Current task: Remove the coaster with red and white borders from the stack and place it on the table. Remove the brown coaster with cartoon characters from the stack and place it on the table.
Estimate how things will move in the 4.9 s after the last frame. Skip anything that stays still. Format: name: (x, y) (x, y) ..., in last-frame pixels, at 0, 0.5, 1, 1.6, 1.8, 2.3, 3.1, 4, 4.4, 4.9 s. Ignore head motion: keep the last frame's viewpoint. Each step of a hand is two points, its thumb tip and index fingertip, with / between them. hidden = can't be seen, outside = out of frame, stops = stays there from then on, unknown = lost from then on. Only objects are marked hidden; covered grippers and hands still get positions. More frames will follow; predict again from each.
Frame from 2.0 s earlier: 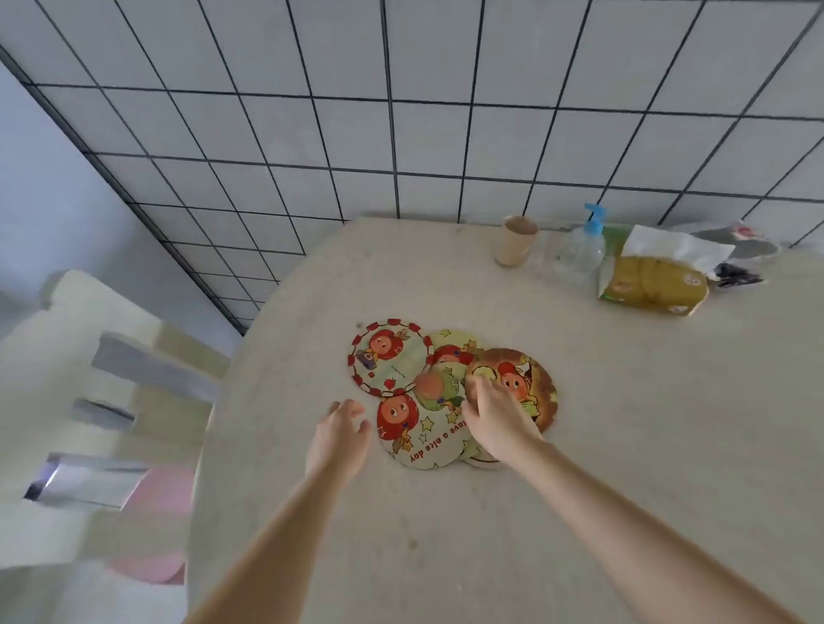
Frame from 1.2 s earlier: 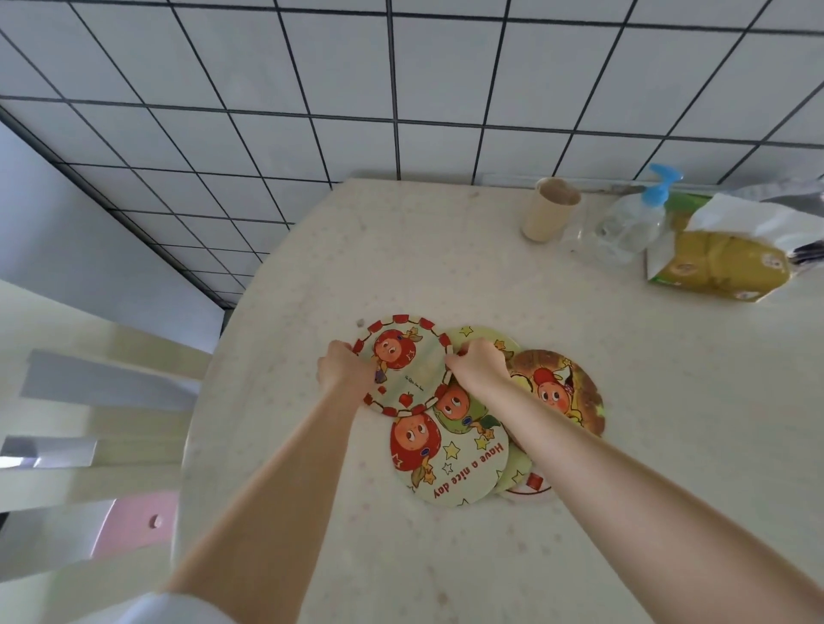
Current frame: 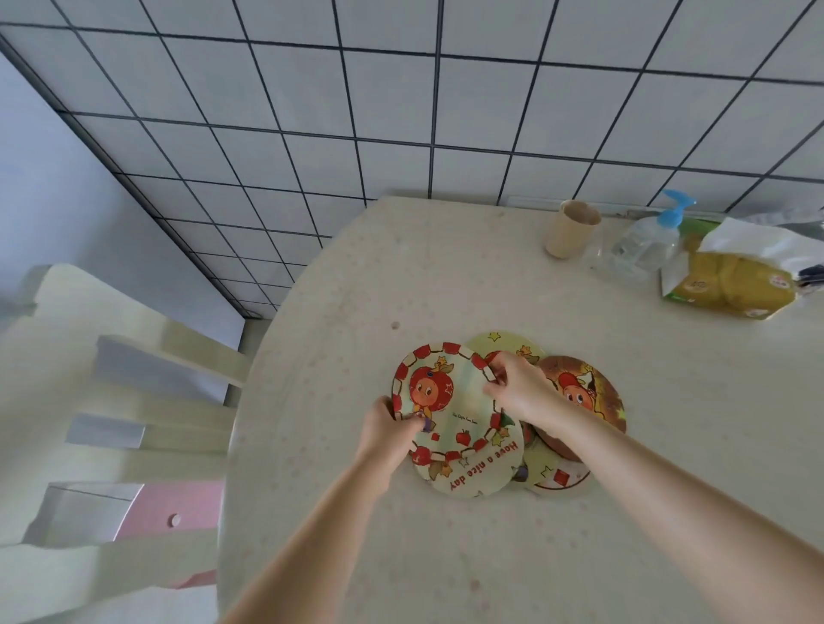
red and white bordered coaster: (447, 401) (363, 418) (369, 350) (390, 285) (388, 272) (382, 398) (380, 479) stops
"Have a nice day" coaster: (471, 461) (353, 482) (369, 406) (390, 331) (391, 317) stops
brown cartoon coaster: (577, 403) (577, 403) (577, 403) (577, 403) (577, 403) (577, 403) (577, 403) (577, 407) (577, 408) (511, 426)
left hand: (429, 426)/(420, 404) (337, 410)/(328, 396) (342, 349)/(332, 338) (356, 274)/(356, 272) (351, 269)/(351, 267) (331, 392)/(331, 386) (326, 507)/(318, 500) (542, 413)/(514, 391) (542, 404)/(546, 402) (469, 434)/(465, 432)
right hand: (484, 381)/(486, 370) (397, 427)/(399, 420) (405, 347)/(408, 342) (433, 285)/(433, 289) (432, 271)/(428, 275) (435, 385)/(427, 379) (441, 447)/(441, 422) (630, 413)/(627, 395) (608, 399)/(604, 398) (553, 413)/(548, 412)

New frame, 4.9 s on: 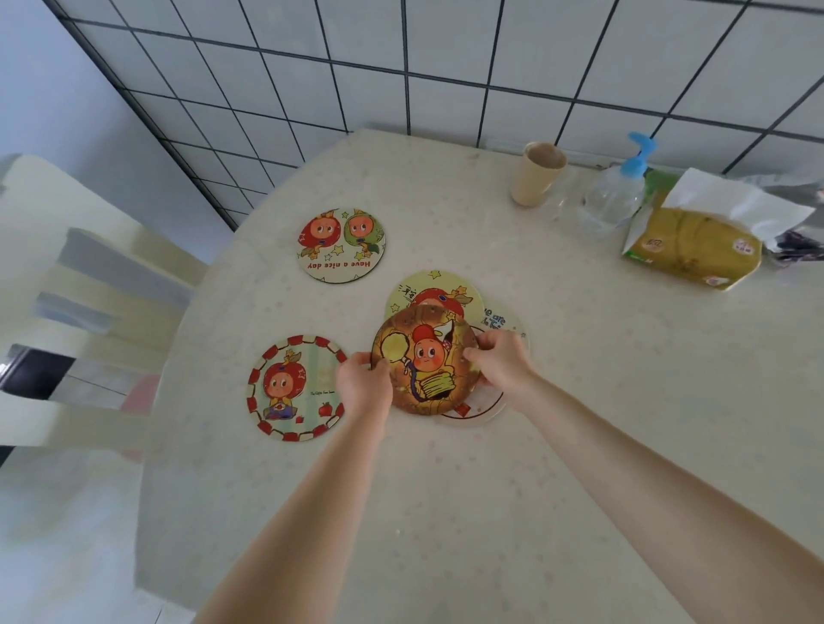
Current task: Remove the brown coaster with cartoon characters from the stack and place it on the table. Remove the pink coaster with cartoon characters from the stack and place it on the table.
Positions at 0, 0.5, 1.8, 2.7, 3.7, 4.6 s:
brown cartoon coaster: (426, 359) (406, 391) outside outside stops
pink cartoon coaster: (476, 399) (476, 399) (476, 399) (476, 399) (460, 372) (437, 298)
green coaster with red-hooded character: (434, 295) (434, 295) (434, 295) (434, 295) (434, 295) (426, 351)
left hand: (381, 359)/(380, 358) (360, 384)/(362, 384) outside (502, 623)/(501, 591) (419, 368)/(418, 362) (394, 290)/(391, 291)
right hand: (466, 351)/(464, 351) (456, 380)/(453, 381) outside outside (514, 375)/(516, 364) (468, 283)/(462, 278)

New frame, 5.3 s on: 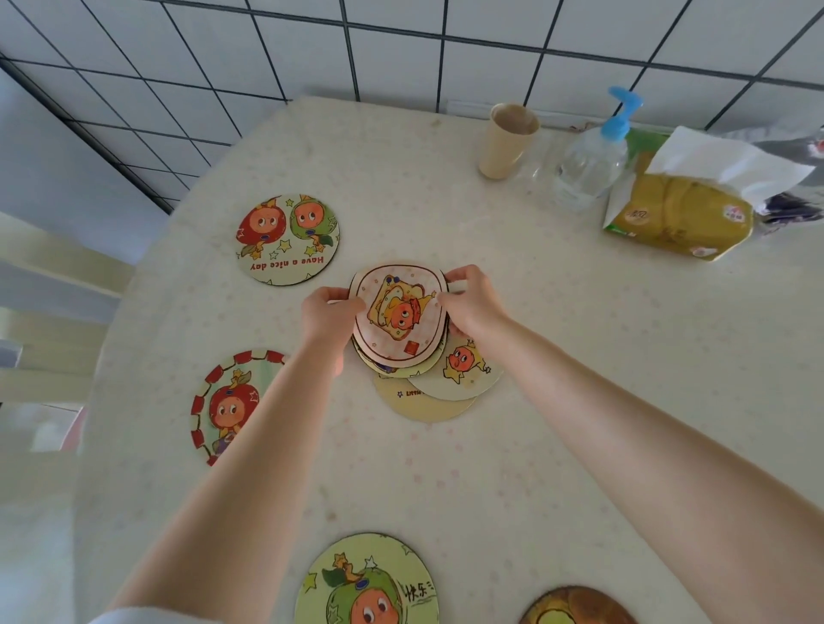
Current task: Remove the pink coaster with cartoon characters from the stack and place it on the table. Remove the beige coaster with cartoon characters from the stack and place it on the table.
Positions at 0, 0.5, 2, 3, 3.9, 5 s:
pink cartoon coaster: (399, 313) (455, 383) outside outside stops
green coaster with red-hooded character: (403, 367) (465, 452) outside outside stops
beige "Twinkle Twinkle" coaster: (461, 362) (461, 362) (461, 362) (461, 362) (461, 362) (420, 368)
tan coaster with four-character strip: (421, 399) (421, 399) (421, 399) (421, 399) (421, 399) (517, 420)
left hand: (361, 304)/(355, 293) (408, 396)/(404, 389) outside outside (450, 416)/(433, 397) (386, 377)/(380, 359)
right hand: (442, 297)/(444, 276) (517, 377)/(520, 354) outside outside (603, 371)/(588, 358) (470, 331)/(455, 326)

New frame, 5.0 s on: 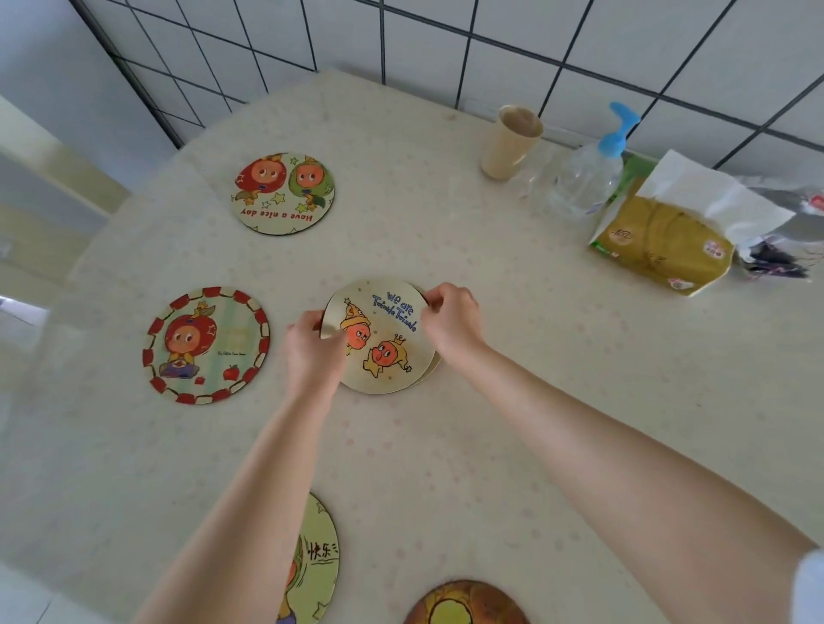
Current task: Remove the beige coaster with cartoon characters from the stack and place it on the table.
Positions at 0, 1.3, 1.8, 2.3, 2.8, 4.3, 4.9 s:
beige "Twinkle Twinkle" coaster: (379, 335) (703, 601) outside outside outside outside outside
tan coaster with four-character strip: (433, 365) outside outside outside outside outside outside
left hand: (341, 333)/(340, 315) (642, 575)/(630, 562) outside outside outside outside outside
right hand: (433, 307)/(422, 301) (780, 564)/(796, 574) outside outside outside outside outside

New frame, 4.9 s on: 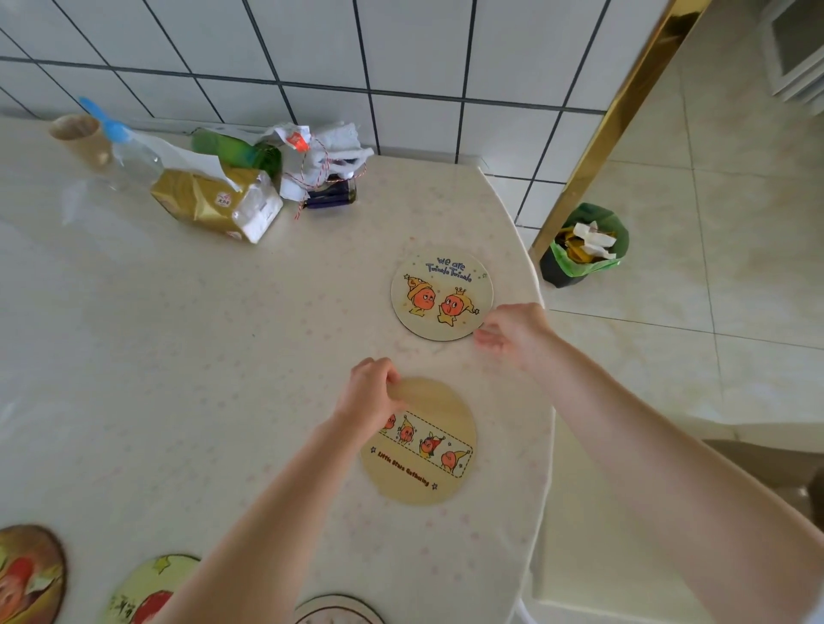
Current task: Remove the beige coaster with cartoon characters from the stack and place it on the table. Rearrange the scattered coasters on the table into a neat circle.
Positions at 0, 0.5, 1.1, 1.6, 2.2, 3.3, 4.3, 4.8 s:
pink cartoon coaster: (337, 611) (337, 611) (337, 611) (337, 611) (337, 611) outside outside outside
left hand: (401, 403)/(396, 382) (391, 391)/(395, 385) (383, 396)/(387, 391) (362, 425)/(368, 417) (296, 549)/(313, 534) outside outside outside/(105, 588)
right hand: (486, 326)/(489, 313) (480, 305)/(473, 292) (502, 332)/(502, 322) (475, 402)/(471, 389) (413, 562)/(416, 537) outside (342, 620)/(326, 619) outside

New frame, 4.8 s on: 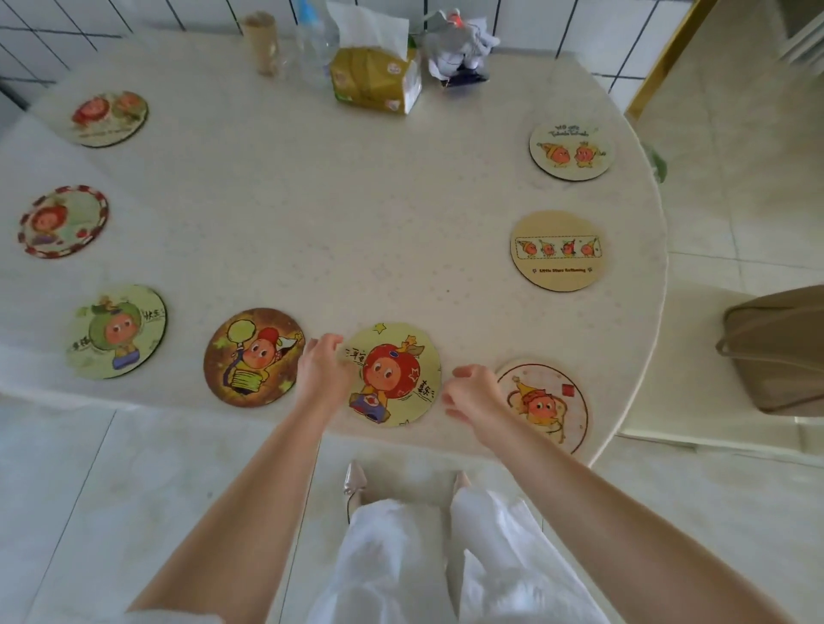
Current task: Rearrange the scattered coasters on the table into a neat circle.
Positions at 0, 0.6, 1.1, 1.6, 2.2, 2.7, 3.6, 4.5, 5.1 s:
green coaster with red-hooded character: (390, 373) (396, 379) (404, 379) (427, 379) stops
left hand: (348, 362)/(341, 341) (345, 368)/(340, 360) (332, 363)/(340, 357) (188, 352)/(188, 340) (84, 364)/(92, 359) (80, 368)/(69, 344) (57, 353)/(58, 323) (36, 321)/(45, 305) (17, 216)/(27, 207)
right hand: (453, 392)/(452, 378) (440, 383)/(442, 375) (446, 387)/(451, 377) (288, 373)/(293, 366) (265, 383)/(269, 382) (271, 378)/(289, 357) (270, 388)/(292, 374) (207, 323)/(226, 307) (85, 220)/(104, 215)

